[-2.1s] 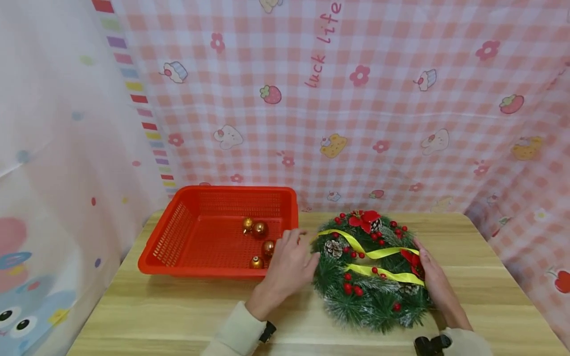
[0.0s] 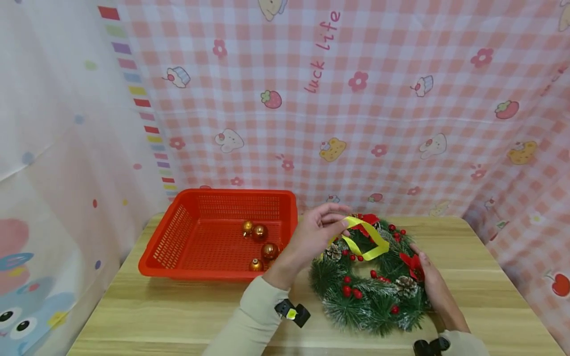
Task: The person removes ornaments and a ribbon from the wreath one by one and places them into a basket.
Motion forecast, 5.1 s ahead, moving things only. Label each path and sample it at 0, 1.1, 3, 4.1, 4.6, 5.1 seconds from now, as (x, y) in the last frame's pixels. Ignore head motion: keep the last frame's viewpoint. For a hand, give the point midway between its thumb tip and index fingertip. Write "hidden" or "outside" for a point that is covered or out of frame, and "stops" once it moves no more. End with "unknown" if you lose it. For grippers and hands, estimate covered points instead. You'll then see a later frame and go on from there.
yellow ribbon: (376, 237) (301, 231) (331, 246) (324, 232) (320, 226) (274, 204)
left hand: (347, 214) (255, 197) (326, 238) (319, 221) (317, 217) (270, 195)

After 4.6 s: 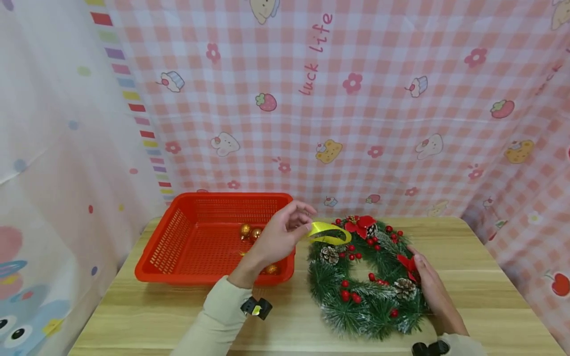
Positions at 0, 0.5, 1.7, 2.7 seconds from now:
yellow ribbon: (317, 228) (270, 206) (187, 204) hidden
left hand: (313, 219) (265, 197) (175, 189) unknown

